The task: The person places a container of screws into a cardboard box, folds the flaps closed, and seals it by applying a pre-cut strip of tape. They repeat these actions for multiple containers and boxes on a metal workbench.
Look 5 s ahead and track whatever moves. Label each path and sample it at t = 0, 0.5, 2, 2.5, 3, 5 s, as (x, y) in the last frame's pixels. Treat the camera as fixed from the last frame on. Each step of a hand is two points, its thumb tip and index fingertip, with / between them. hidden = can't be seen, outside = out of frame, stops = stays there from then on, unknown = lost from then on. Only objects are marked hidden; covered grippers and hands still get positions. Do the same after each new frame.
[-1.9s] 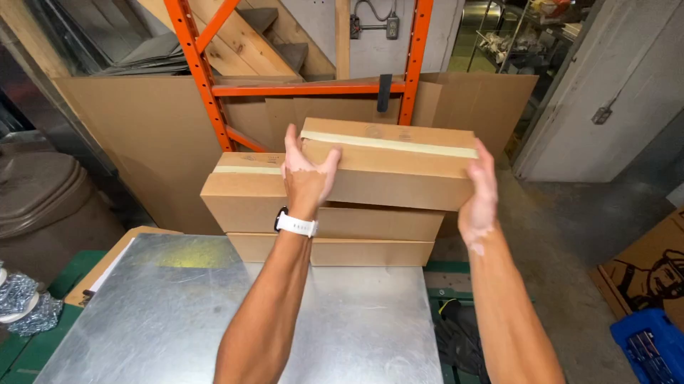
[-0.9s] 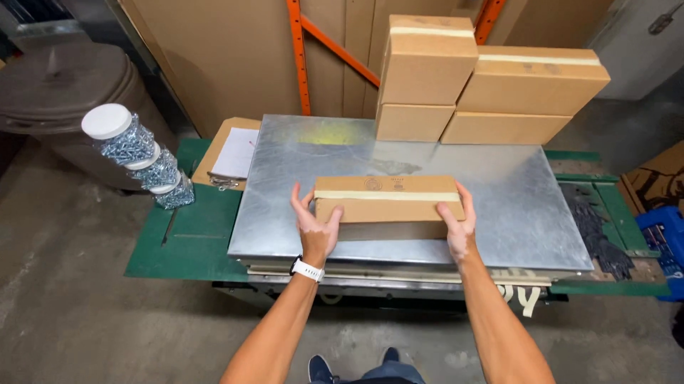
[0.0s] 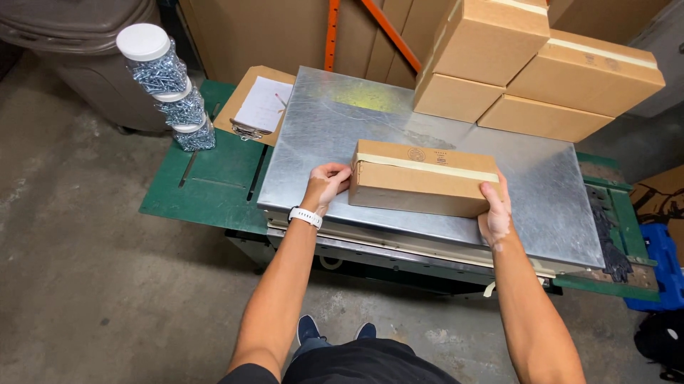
long cardboard box: (423, 178) (425, 179) (421, 178) (439, 177) (444, 179) (407, 182)
strip of masking tape: (425, 167) (426, 168) (495, 126) (586, 152) (677, 177) (172, 226)
left hand: (353, 169)/(350, 167) (347, 167)/(350, 167) (467, 49)/(471, 3) unknown
right hand: (482, 182)/(492, 165) (483, 183)/(491, 167) (356, 188)/(357, 158) (390, 194)/(396, 166) (405, 192)/(416, 174) unknown

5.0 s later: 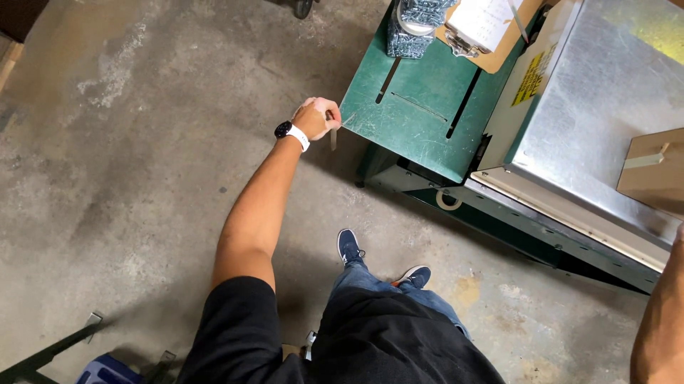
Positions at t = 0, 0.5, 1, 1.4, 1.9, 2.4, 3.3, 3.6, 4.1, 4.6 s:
long cardboard box: (656, 171) (656, 171) (656, 171) outside outside outside outside outside outside outside
white-lidded jar of screws: hidden hidden hidden hidden outside outside outside outside outside (494, 15)
left hand: (339, 125)/(338, 122) (340, 121)/(332, 107) (336, 109)/(323, 78) (548, 102)/(529, 94) outside outside outside outside outside (529, 44)/outside

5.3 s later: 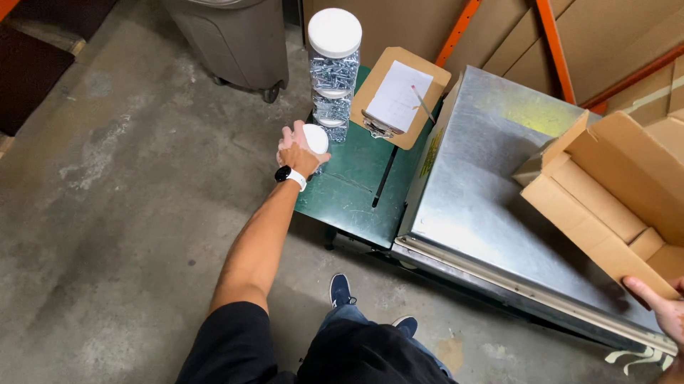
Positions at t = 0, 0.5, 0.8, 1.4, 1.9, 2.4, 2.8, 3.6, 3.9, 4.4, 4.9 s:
long cardboard box: (609, 197) (626, 201) (620, 201) (618, 209) outside (610, 206) (597, 203) (650, 213) (639, 209) (582, 194) (598, 196)
strip of masking tape: hidden hidden hidden hidden (652, 197) (603, 182) (612, 187) (658, 186) outside outside outside
left hand: (329, 156)/(301, 129) (340, 146)/(295, 114) (452, 143)/(435, 126) (515, 168)/(519, 151) (566, 167)/(534, 202) (526, 194)/(518, 187) (530, 191)/(526, 187) (651, 131)/(640, 139) outside outside outside
right hand: (627, 276)/(652, 292) (632, 276)/(667, 298) (670, 269)/(667, 277) outside outside outside outside (560, 213)/(576, 189) (568, 203)/(557, 182) (552, 188)/(539, 185) (546, 207)/(544, 178)

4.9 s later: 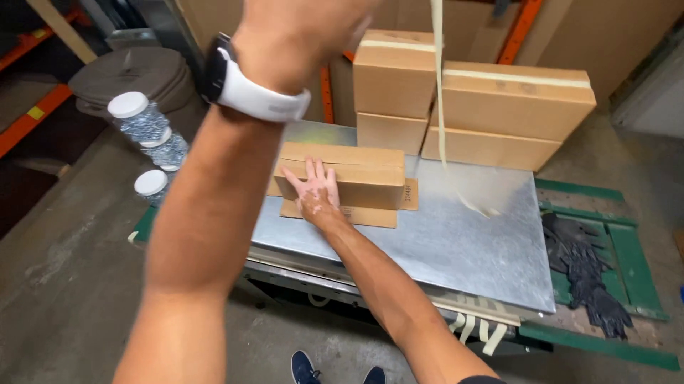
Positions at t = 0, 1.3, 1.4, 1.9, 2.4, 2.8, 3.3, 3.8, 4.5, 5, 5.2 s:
long cardboard box: (344, 181) (233, 178) (233, 177) (237, 174) (235, 175) (239, 172) (257, 170) (315, 180) (332, 176) (324, 162) (311, 162)
strip of masking tape: (440, 112) (166, 274) (173, 270) (172, 256) stops
left hand: (363, 5)/(343, 35) (140, 247)/(141, 243) (149, 246)/(150, 245) (156, 239)/(158, 241) (160, 238)/(160, 239) (162, 240)/(155, 213) (201, 194)/(187, 191) (302, 160)/(310, 152) (315, 147)/(310, 159) (285, 162)/(291, 144) (268, 170)/(282, 143)
right hand: (305, 196)/(290, 173) (309, 166)/(319, 164) (310, 165)/(324, 159) (318, 165)/(333, 158) (319, 167)/(335, 160) (322, 166)/(334, 161) (303, 169)/(315, 164) (363, 197)/(375, 167) (360, 212)/(368, 193) (343, 216)/(385, 192) (360, 216)/(398, 197)

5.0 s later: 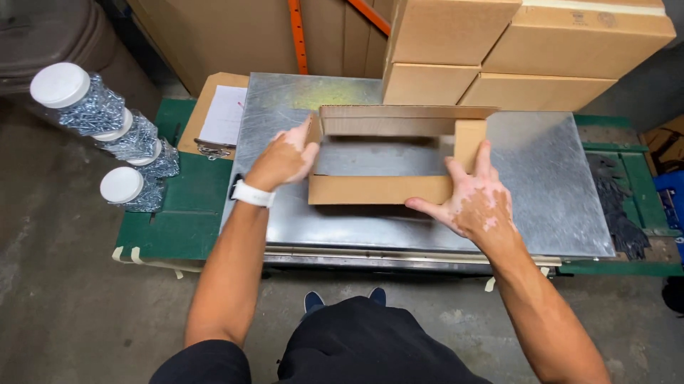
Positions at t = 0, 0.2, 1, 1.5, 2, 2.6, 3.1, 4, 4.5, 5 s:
long cardboard box: (395, 155) (401, 166) (419, 213) (417, 230) (678, 163) (623, 192) (632, 195) stops
long cardboard box: (577, 39) (577, 39) (577, 39) (577, 39) (577, 39) (577, 39) (577, 39) (667, 45) (525, 205) (426, 185)
strip of masking tape: (593, 6) (593, 6) (593, 6) (593, 6) (593, 6) (593, 6) (593, 6) outside (529, 201) (432, 174)
left hand: (316, 149)/(311, 120) (310, 169)/(316, 128) (339, 250)/(352, 228) (375, 227)/(355, 216) (444, 217)/(422, 193) (432, 215)/(406, 197) (459, 217)/(438, 200) (603, 90)/outside (491, 239)/(507, 166) (394, 207)/(385, 146)
right hand: (408, 209)/(445, 171) (429, 207)/(468, 178) (492, 212)/(525, 201) (503, 240)/(495, 245) outside (639, 249)/(630, 248) outside outside (600, 224)/(588, 215) (496, 184)/(484, 194)

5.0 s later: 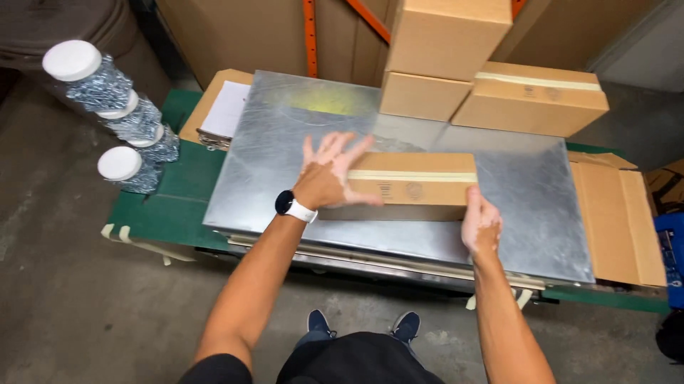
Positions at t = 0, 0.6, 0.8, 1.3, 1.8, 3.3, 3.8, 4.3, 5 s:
long cardboard box: (404, 186) (412, 182) (413, 181) (398, 180) (383, 182) (383, 168) (383, 168) (380, 167) (348, 157)
strip of masking tape: (411, 176) (412, 174) (413, 173) (391, 171) (384, 165) (480, 153) (349, 239) (212, 311) (179, 242)
left hand: (368, 201)/(365, 142) (321, 194)/(325, 189) (321, 191)/(323, 193) (295, 167)/(295, 175) (295, 142)/(285, 148) (516, 178)/(499, 137) (337, 214)/(335, 217) (158, 278)/(162, 275) (168, 237)/(174, 241)
right hand: (471, 190)/(462, 202) (487, 180)/(473, 191) (488, 181)/(474, 193) (465, 192)/(467, 193) (308, 207)/(313, 177) (531, 158)/(540, 137) (385, 174)/(399, 135) (361, 145)/(370, 130) (361, 138)/(373, 127)

